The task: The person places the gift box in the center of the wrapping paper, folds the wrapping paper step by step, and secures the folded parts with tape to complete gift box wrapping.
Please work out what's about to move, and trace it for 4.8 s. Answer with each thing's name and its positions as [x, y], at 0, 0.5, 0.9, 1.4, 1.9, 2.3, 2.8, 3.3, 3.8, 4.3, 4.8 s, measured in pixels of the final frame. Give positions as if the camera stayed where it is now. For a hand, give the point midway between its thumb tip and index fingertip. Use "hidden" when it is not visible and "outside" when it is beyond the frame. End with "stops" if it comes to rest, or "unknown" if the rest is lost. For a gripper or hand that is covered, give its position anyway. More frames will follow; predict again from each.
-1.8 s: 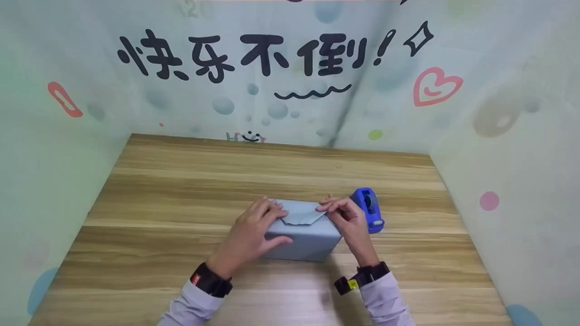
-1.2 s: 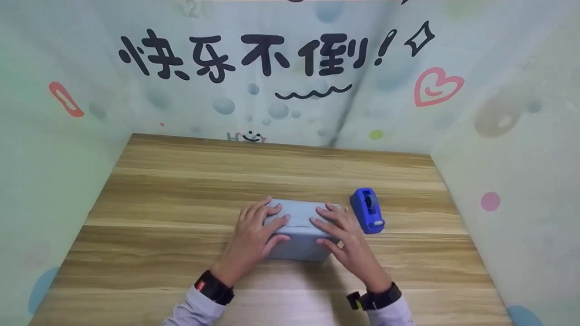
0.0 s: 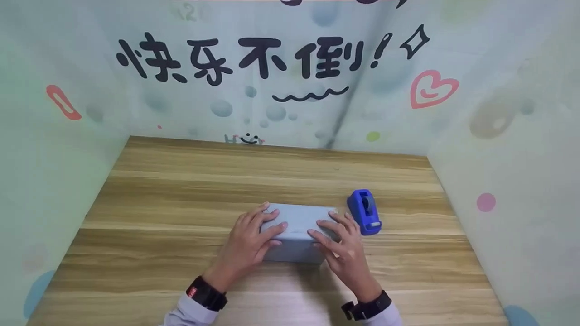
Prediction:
piece of clear tape: hidden hidden hidden [373, 211] [375, 224] [376, 232] [377, 231] [378, 232] [381, 232] [339, 205] [295, 214]
right hand: [309, 232] [373, 211] [371, 215] [374, 205] [384, 210] [383, 223] [380, 223] [378, 223] [384, 222] [336, 198] [294, 209]

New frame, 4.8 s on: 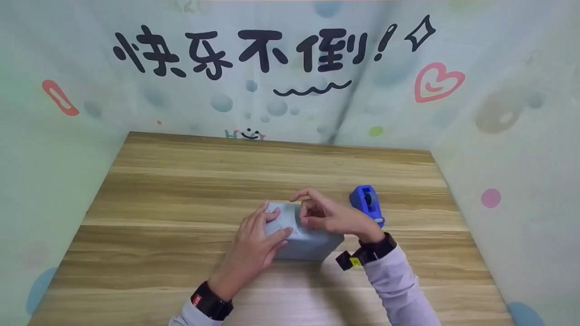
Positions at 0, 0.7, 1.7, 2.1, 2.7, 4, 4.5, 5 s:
gift box wrapped in light blue paper: [301, 230] [300, 232] [299, 231] [298, 230] [299, 228] [296, 224] [295, 215] [288, 202]
left hand: [288, 230] [287, 231] [289, 228] [288, 225] [285, 216] [269, 215] [266, 204] [261, 191]
right hand: [296, 206] [289, 213] [301, 202] [300, 217] [301, 216] [328, 219] [323, 208] [315, 196]

